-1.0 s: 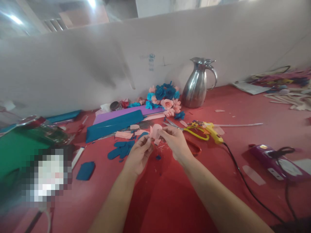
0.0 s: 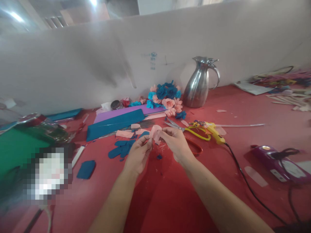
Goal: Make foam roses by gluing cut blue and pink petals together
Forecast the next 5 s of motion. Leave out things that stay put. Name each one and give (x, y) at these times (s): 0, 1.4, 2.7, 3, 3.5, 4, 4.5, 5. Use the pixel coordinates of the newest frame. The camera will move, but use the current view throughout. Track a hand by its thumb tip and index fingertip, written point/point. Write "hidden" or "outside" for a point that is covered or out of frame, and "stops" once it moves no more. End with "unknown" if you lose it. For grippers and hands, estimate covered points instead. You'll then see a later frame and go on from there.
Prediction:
rolled pink foam rose bud: (152, 133) (153, 137) (156, 139) stops
right hand: (157, 132)/(158, 139) (156, 135)/(156, 139) (157, 139)/(157, 141) stops

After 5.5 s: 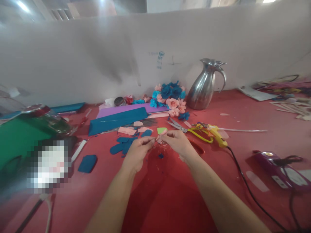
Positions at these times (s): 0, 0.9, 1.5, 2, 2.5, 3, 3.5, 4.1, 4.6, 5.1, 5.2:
rolled pink foam rose bud: (159, 137) (160, 137) (159, 136) (160, 137) (160, 137) (160, 136) (154, 129) (151, 128) (154, 132) stops
left hand: (159, 140)/(159, 141) (159, 141)/(160, 143) (160, 143)/(159, 142) (161, 142)/(160, 142) (160, 141)/(160, 142) (161, 140)/(161, 141) (156, 138)/(154, 137) (156, 137)/(154, 138) stops
right hand: (160, 137)/(159, 142) (160, 138)/(159, 142) (161, 139)/(160, 142) (161, 138)/(160, 142) (161, 138)/(161, 142) (160, 138)/(159, 141) (157, 147)/(155, 144) (152, 149)/(151, 155) (158, 151)/(154, 154) (157, 149)/(152, 154) (155, 150)/(151, 153)

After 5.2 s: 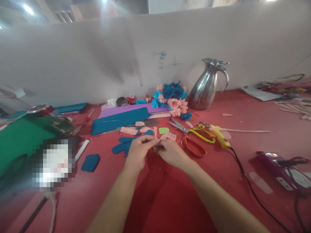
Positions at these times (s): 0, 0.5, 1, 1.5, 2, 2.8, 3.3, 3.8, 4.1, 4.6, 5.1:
right hand: (157, 150)/(153, 153) (157, 145)/(157, 151) (157, 145)/(158, 152) (157, 145)/(157, 152) (158, 146)/(157, 152) (161, 148)/(153, 149) (157, 146)/(153, 151) (157, 146)/(153, 150) (158, 145)/(153, 149) (156, 145)/(158, 152) (155, 140)/(156, 138)

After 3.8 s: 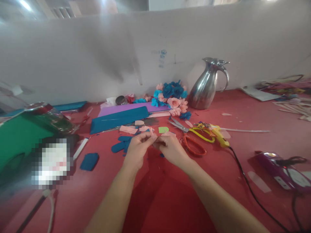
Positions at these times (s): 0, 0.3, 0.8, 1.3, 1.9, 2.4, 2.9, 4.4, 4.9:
rolled pink foam rose bud: (151, 132) (152, 132) (152, 132) (155, 135) (158, 135) (159, 136) (158, 133) (158, 135) (162, 143)
left hand: (158, 136)/(156, 138) (158, 136)/(156, 137) (158, 139)/(157, 139) (159, 140)/(157, 143) (162, 140)/(159, 143) (156, 138)/(161, 137) (157, 138)/(159, 140) (158, 137)/(161, 136) (157, 138)/(162, 138)
right hand: (157, 145)/(153, 149) (157, 144)/(153, 148) (156, 144)/(157, 151) (155, 139)/(155, 137) (158, 135)/(159, 136) (156, 138)/(157, 138) (158, 135)/(157, 137) (156, 142)/(154, 140) (160, 139)/(152, 141)

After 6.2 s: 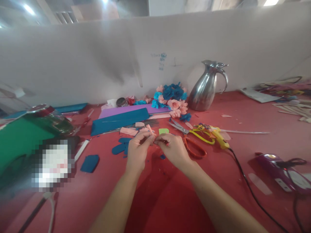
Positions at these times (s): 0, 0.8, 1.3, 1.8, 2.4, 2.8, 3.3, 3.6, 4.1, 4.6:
rolled pink foam rose bud: (151, 130) (153, 131) (155, 134) (161, 140) (163, 142) (164, 142) (152, 133) (152, 133) (145, 128) (134, 127)
left hand: (155, 136)/(155, 139) (156, 137)/(157, 140) (157, 138)/(158, 140) (157, 138)/(162, 141) (157, 139)/(163, 141) (158, 140)/(163, 142) (153, 135)/(155, 139) (154, 136)/(156, 137) (152, 135)/(149, 136) (137, 129)/(138, 129)
right hand: (158, 141)/(152, 144) (158, 140)/(153, 145) (158, 140)/(155, 147) (161, 142)/(156, 147) (161, 143)/(155, 147) (161, 143)/(155, 146) (158, 142)/(152, 140) (158, 142)/(152, 135) (154, 141)/(150, 137) (159, 151)/(159, 150)

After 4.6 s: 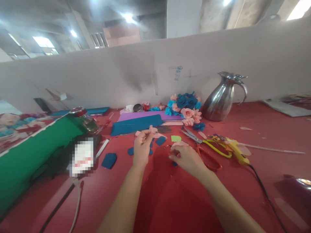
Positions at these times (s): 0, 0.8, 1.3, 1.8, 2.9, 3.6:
rolled pink foam rose bud: (151, 131) (141, 126) (141, 127) (131, 128) hidden (156, 137)
left hand: (153, 133)/(154, 133) (143, 131)/(143, 133) (144, 131)/(143, 133) (139, 132)/(137, 134) unknown
right hand: (172, 156)/(172, 156) (178, 159)/(175, 160) (174, 149)/(170, 147) (179, 145)/(175, 142) (173, 145)/(172, 142) (173, 145)/(172, 141)

